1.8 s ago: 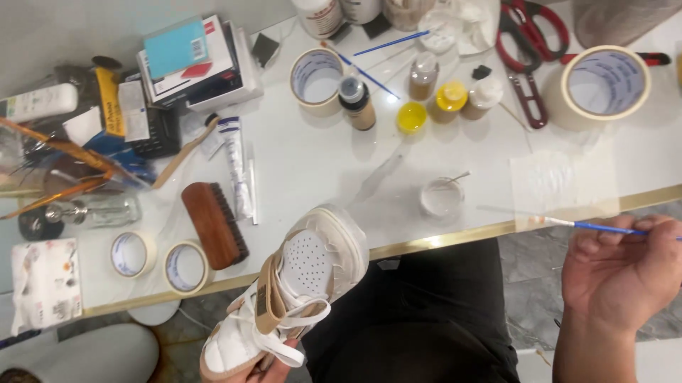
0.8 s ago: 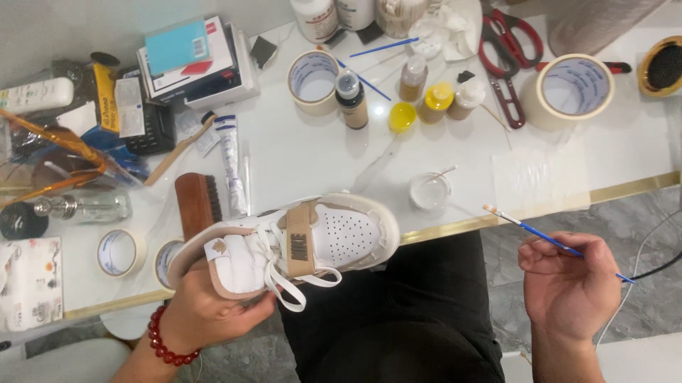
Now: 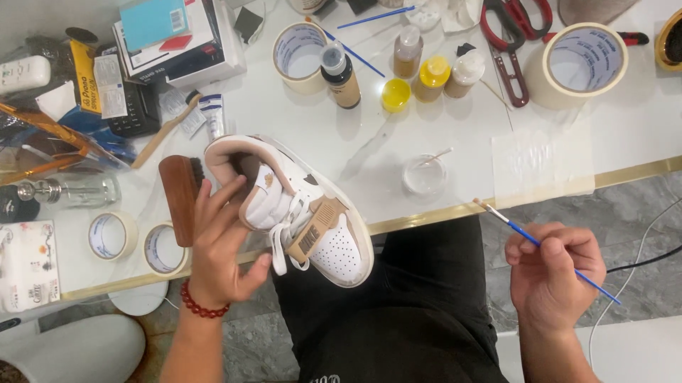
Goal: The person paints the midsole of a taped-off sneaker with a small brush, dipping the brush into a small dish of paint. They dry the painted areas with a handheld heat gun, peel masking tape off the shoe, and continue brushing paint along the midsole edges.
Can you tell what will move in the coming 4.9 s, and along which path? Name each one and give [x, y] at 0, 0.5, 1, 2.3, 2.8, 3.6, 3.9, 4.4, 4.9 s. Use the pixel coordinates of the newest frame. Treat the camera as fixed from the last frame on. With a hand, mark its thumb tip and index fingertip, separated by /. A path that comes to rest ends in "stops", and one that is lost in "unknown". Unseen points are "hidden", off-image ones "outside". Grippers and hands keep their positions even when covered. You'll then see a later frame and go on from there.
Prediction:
white and tan sneaker: [293, 211] [289, 217] [291, 211] [281, 226] [286, 223] [291, 222] [287, 228] [270, 232] [274, 231]
small blue-handled paintbrush: [547, 251] [503, 201] [455, 178] [526, 217] [509, 230] [567, 69] [563, 94] [521, 113] [521, 113]
left hand: [275, 243]/[272, 216] [281, 206]/[242, 190] [275, 184]/[271, 143] [235, 232]/[232, 211] [283, 240]/[261, 222] [273, 228]/[262, 230] [267, 231]/[257, 232] [254, 234]/[220, 217] [296, 221]/[279, 201]
right hand: [559, 239]/[545, 254] [480, 196]/[478, 191] [438, 176]/[441, 175] [513, 199]/[511, 196] [507, 218]/[504, 203] [551, 112]/[564, 90] [541, 136]/[558, 93] [299, 221]/[267, 207] [269, 201]/[255, 197]

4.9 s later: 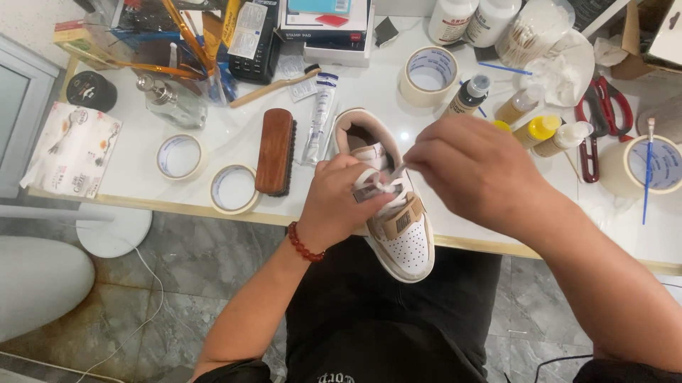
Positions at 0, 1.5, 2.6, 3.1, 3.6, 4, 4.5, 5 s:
left hand: [390, 201]/[382, 178] [334, 144]/[331, 124] [392, 172]/[390, 184] [380, 153]/[388, 170] [375, 166]/[401, 120] [391, 187]/[412, 145] [388, 173]/[397, 163] [378, 165]/[384, 149]
right hand: [418, 166]/[419, 155] [396, 163]/[368, 112] [419, 82]/[385, 47] [402, 139]/[378, 124] [407, 170]/[407, 154] [407, 201]/[412, 194] [386, 150]/[390, 125] [410, 136]/[410, 117]

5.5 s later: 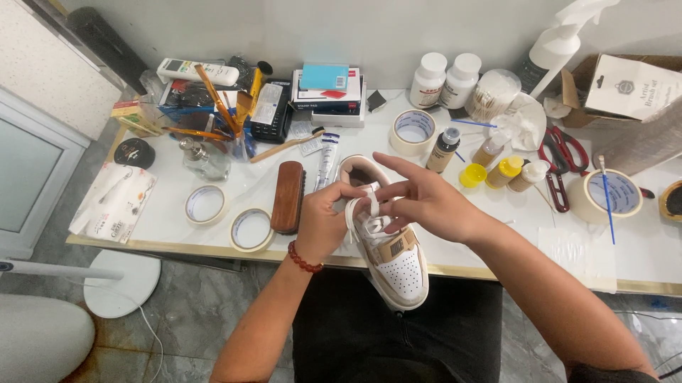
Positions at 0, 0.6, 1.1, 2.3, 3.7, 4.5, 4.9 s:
white and tan sneaker: [385, 233] [385, 233] [387, 232] [372, 230] stops
left hand: [367, 202]/[365, 196] [363, 207]/[361, 197] [379, 206]/[377, 197] [354, 181]/[345, 161] [357, 207]/[357, 202] [363, 200]/[353, 196] [382, 208]/[379, 199]
right hand: [389, 205]/[374, 156] [392, 205]/[372, 169] [407, 193]/[388, 162] [371, 209]/[362, 191] [386, 198]/[378, 194] [396, 198]/[391, 208] [408, 221]/[404, 221]

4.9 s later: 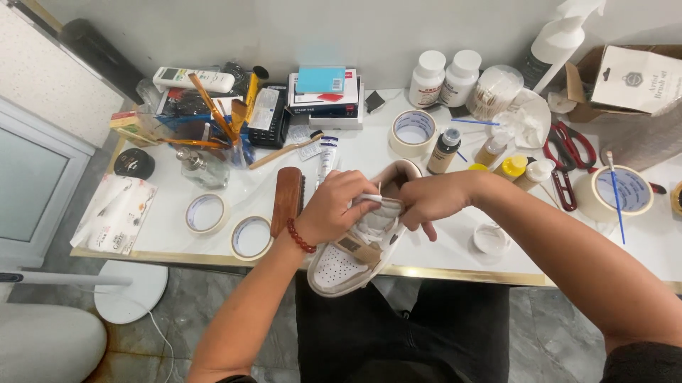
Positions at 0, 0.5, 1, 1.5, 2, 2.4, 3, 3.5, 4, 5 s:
white and tan sneaker: [365, 230] [367, 232] [370, 229] [362, 228] [360, 230] [361, 232] [376, 239] [379, 238] [385, 231] [398, 255]
left hand: [378, 209]/[375, 199] [375, 227]/[383, 207] [377, 223]/[375, 212] [374, 216]/[375, 202] [367, 211]/[370, 197] [338, 213]/[353, 197] [353, 250]/[348, 235] [392, 192]/[375, 193] [364, 214]/[372, 228] [432, 363]/[427, 308]
right hand: [406, 220]/[402, 220] [409, 245]/[388, 220] [409, 227]/[398, 207] [388, 221]/[391, 210] [386, 238]/[378, 221] [378, 226]/[379, 210] [374, 219]/[374, 204] [459, 263]/[454, 254] [484, 309]/[488, 286] [417, 280]/[455, 264]

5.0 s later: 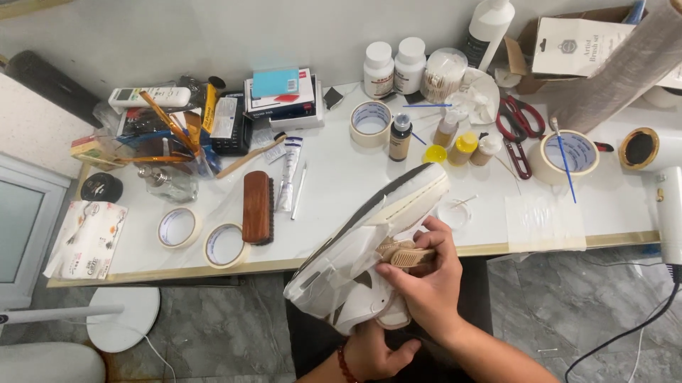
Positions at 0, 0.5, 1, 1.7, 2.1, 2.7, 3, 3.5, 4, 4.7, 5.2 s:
white and tan sneaker: [368, 247] [387, 243] [402, 230] [374, 276] [366, 291] [367, 288] [362, 296] [360, 301] [372, 295] [378, 302] [380, 303]
small blue-handled paintbrush: [565, 160] [565, 160] [565, 160] [565, 160] [565, 160] [565, 160] [565, 160] [565, 160] [562, 167] [486, 180] [485, 191]
left hand: [413, 347]/[404, 295] [371, 356]/[363, 341] [371, 354]/[361, 343] [383, 330]/[372, 304] [368, 302]/[356, 279] [379, 334]/[371, 276] [366, 340]/[363, 287] [361, 341]/[365, 298] [371, 338]/[378, 296] [382, 338]/[385, 305] [386, 340]/[388, 308]
right hand: [381, 268]/[416, 248] [362, 273]/[405, 272] [396, 255]/[443, 238] [364, 289]/[391, 276] [378, 311]/[389, 286] [379, 365]/[385, 324] [467, 279]/[477, 263] [604, 219]/[607, 216] [573, 208]/[566, 200] [498, 209]/[501, 215] [480, 223]/[488, 220]

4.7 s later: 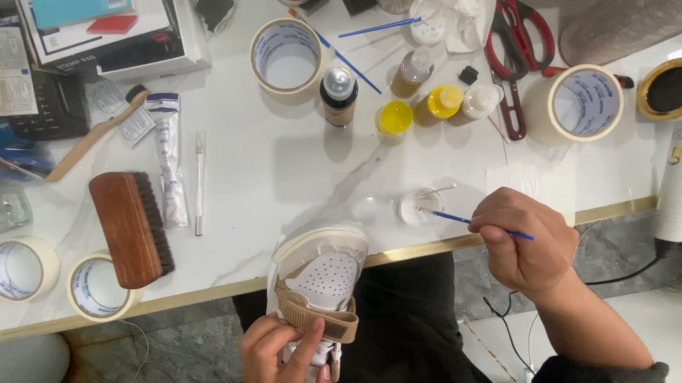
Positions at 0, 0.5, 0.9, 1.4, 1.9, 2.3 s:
small blue-handled paintbrush: [475, 223] [468, 218] [456, 206] [463, 214] [477, 218] [481, 218]
left hand: [321, 359]/[323, 323] [326, 362]/[326, 326] [326, 365]/[328, 329] [325, 366]/[326, 329] [323, 368]/[311, 336] [272, 324]/[296, 314]
right hand: [480, 217]/[482, 216] [449, 215]/[461, 213] [440, 202]/[451, 206] [460, 208]/[467, 208] [464, 202]/[468, 206] [466, 202]/[467, 207]

